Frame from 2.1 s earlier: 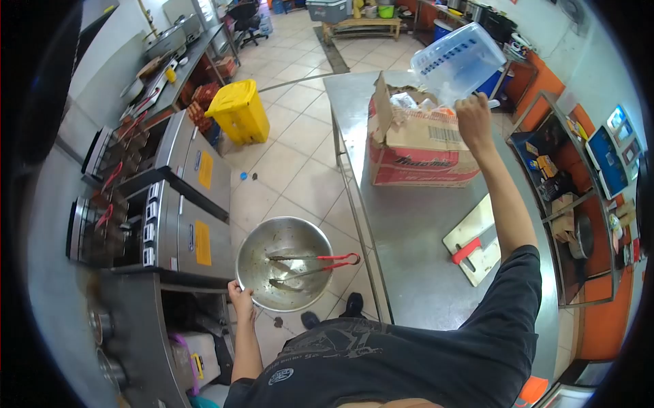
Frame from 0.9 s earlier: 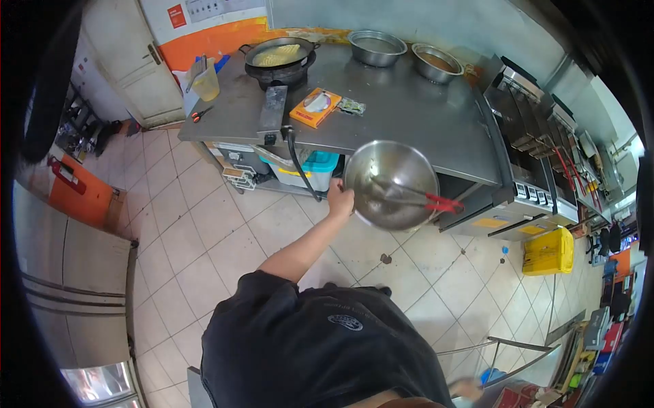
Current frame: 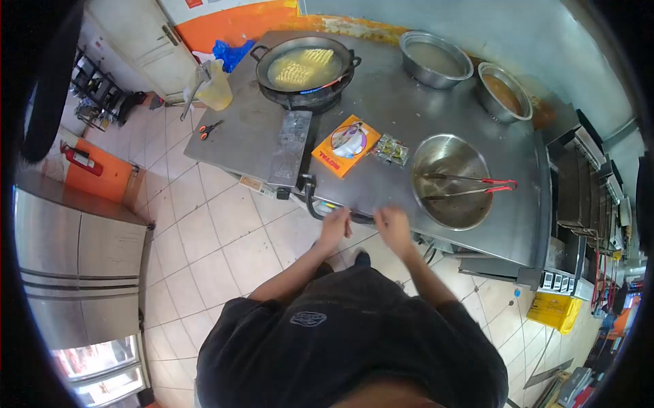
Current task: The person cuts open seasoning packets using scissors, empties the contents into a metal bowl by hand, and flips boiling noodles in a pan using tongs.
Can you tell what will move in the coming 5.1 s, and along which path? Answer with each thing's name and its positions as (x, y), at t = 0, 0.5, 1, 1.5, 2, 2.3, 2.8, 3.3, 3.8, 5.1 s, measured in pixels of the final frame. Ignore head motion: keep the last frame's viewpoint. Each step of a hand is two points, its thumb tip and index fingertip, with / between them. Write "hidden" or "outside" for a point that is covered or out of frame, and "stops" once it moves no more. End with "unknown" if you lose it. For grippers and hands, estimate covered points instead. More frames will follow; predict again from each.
orange-handled scissors: (208, 130) (208, 130) (214, 134) (236, 147) (355, 189) (348, 189) stops
silver foil seasoning packets: (391, 150) (391, 150) (372, 167) (370, 164) (378, 158) (400, 169) (441, 207) (378, 180) (379, 176) (527, 200)
left hand: (345, 206)/(348, 221) (214, 136)/(212, 135) (211, 139)/(203, 138) (235, 151)/(232, 149) (351, 188)/(348, 175) (376, 161)/(379, 155) (381, 155)/(380, 144) (368, 175)/(380, 165) (378, 175)/(375, 164) (361, 161)/(366, 165)
right hand: (380, 213)/(384, 215) (376, 167)/(377, 155) (374, 170)/(372, 158) (369, 167)/(375, 157) (391, 134)/(392, 135) (404, 161)/(402, 167) (453, 204)/(452, 206) (395, 171)/(399, 169) (397, 166)/(395, 168) (536, 192)/(532, 184)

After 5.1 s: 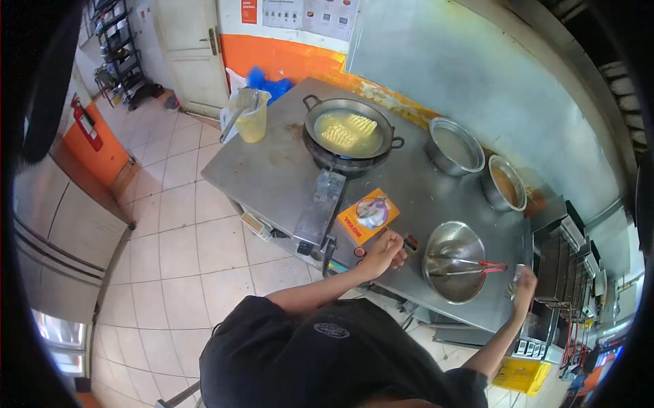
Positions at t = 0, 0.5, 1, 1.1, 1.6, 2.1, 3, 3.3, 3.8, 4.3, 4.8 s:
red-handled metal tongs: (469, 267) (469, 267) (469, 267) (469, 267) (469, 267) (483, 268) (499, 286) stops
silver foil seasoning packets: (516, 280) (536, 321) (533, 321) (498, 310) (478, 283) (429, 251) (461, 273) (456, 265) stops
left hand: (400, 239)/(400, 242) (400, 236)/(399, 239) (422, 235)/(421, 238) (439, 242)/(437, 244) (474, 276)/(475, 272) (426, 243)/(427, 235) (463, 262)/(464, 260) (462, 253)/(462, 253) (462, 251)/(461, 253) (461, 252)/(461, 253) (460, 259)/(463, 258)
right hand: (526, 275)/(524, 269) (524, 307)/(522, 302) (519, 307)/(518, 303) (510, 302)/(509, 300) (490, 271)/(489, 267) (488, 273)/(489, 264) (473, 260)/(473, 259) (468, 257)/(468, 257) (470, 253)/(469, 255) (471, 257)/(471, 257) (469, 262)/(470, 265)

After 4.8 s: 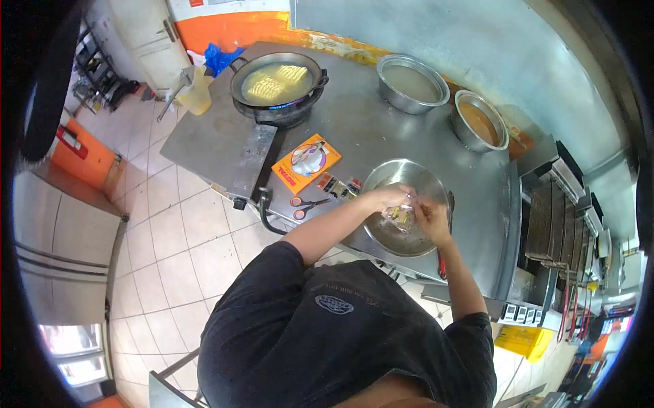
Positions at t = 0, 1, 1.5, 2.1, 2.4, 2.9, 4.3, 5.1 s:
silver foil seasoning packets: (399, 214) (401, 204) (399, 208) (406, 206) (408, 201) (407, 203) (412, 203) (414, 206)
left hand: (409, 204)/(414, 202) (403, 187)/(399, 188) (400, 192)/(393, 191) (400, 205)/(407, 199) (399, 200)/(404, 195) (395, 200)/(416, 182) (397, 204)/(403, 196) (403, 209)/(409, 188)
right hand: (415, 207)/(417, 210) (424, 230)/(427, 228) (410, 212)/(410, 211) (413, 213)/(413, 210) (424, 212)/(426, 212) (418, 207)/(418, 204) stops

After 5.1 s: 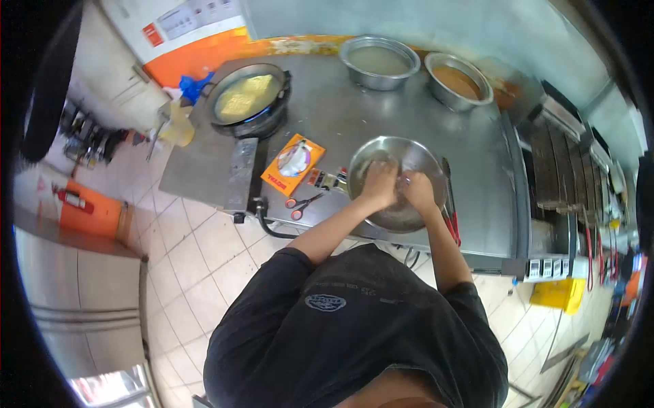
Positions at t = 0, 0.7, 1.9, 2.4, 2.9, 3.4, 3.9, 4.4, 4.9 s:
silver foil seasoning packets: (404, 181) (401, 177) (402, 183) (402, 184) (403, 184) (398, 177) (495, 375) hidden outside
left hand: (393, 185)/(394, 163) (393, 177)/(397, 173) (391, 181)/(391, 178) (396, 184)/(395, 180) (392, 183)/(393, 181) (387, 162)/(392, 147) (497, 377)/(503, 370) unknown
right hand: (405, 180)/(403, 178) (410, 181)/(408, 178) (406, 181)/(404, 179) (406, 184)/(405, 183) (419, 197)/(421, 186) (440, 311)/(435, 309) outside outside unknown

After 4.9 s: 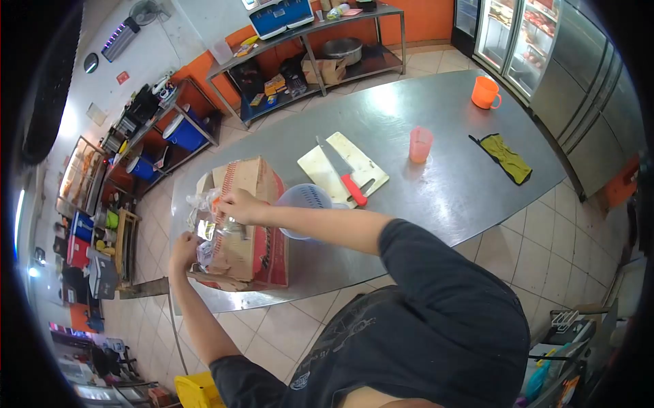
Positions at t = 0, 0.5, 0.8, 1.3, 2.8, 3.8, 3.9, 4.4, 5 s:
orange plastic mug: (485, 93) (485, 93) (485, 93) (485, 93) (497, 99) (630, 162) (632, 163) (638, 166) hidden
left hand: (194, 237)/(194, 241) (168, 291)/(166, 288) (227, 329)/(217, 326) (362, 357)/(348, 345) (520, 157)/(511, 152) (626, 155)/(629, 127) unknown
right hand: (221, 207)/(226, 215) (195, 227)/(192, 210) (215, 243)/(207, 235) (360, 348)/(344, 349) (507, 104)/(508, 108) unknown

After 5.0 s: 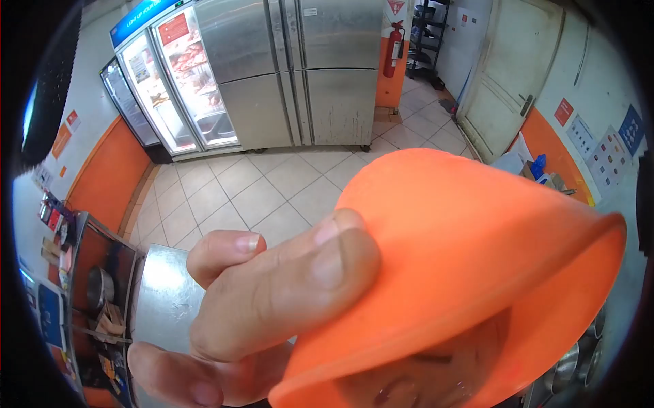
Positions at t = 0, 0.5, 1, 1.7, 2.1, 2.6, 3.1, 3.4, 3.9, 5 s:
orange plastic mug: (450, 280) (431, 282) (334, 294) (189, 316) (163, 314) (163, 318) (170, 324) (170, 324) (170, 324) hidden
left hand: outside outside (322, 373)/(136, 334) (260, 378)/(248, 383) (282, 405)/outside outside (439, 400)/(441, 396) unknown
right hand: (491, 343)/(480, 306) (478, 344)/(469, 303) (444, 337)/(433, 298) (209, 299)/(217, 305) (170, 301)/(177, 304) (168, 305)/(170, 298) unknown

